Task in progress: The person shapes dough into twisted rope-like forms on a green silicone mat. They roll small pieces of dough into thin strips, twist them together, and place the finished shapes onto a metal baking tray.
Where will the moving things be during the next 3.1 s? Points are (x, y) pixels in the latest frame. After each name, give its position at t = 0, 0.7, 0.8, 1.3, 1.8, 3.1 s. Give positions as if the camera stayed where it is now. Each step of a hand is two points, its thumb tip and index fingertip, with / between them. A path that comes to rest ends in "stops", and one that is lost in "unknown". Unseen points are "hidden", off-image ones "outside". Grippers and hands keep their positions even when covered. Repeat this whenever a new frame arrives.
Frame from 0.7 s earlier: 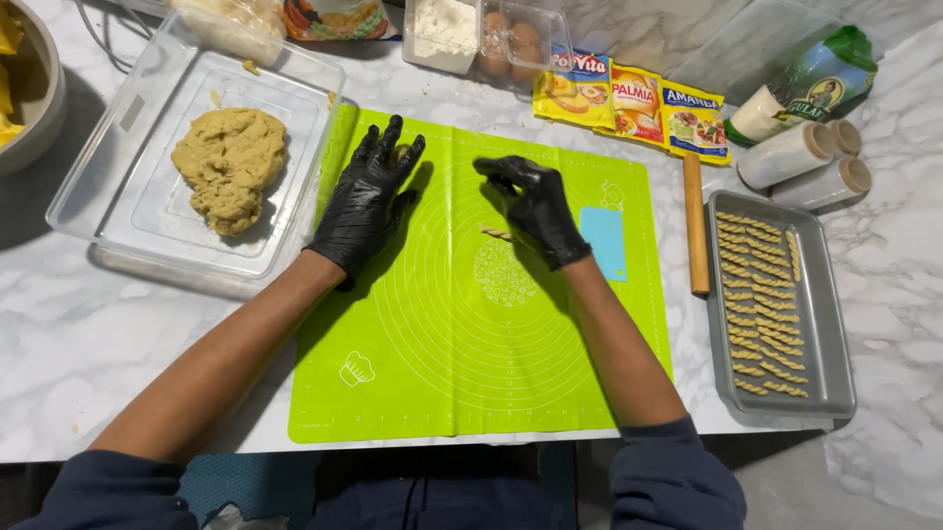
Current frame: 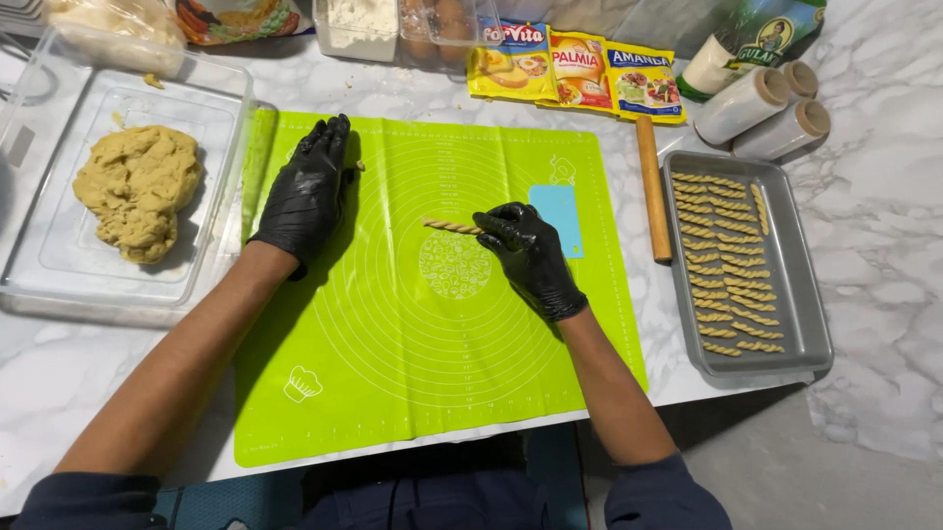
twisted dough strip: (452, 227) (456, 229) (457, 228) (460, 228) (610, 235) (798, 269)
left hand: (355, 172)/(345, 122) (378, 191)/(372, 163) (381, 198)/(379, 170) (426, 224)/(422, 220) (574, 214)/(567, 208) (806, 224)/(800, 228)
right hand: (478, 236)/(477, 217) (485, 232)/(480, 222) (487, 232)/(482, 218) (500, 233)/(493, 223) (645, 259)/(643, 249) (865, 321)/(863, 296)

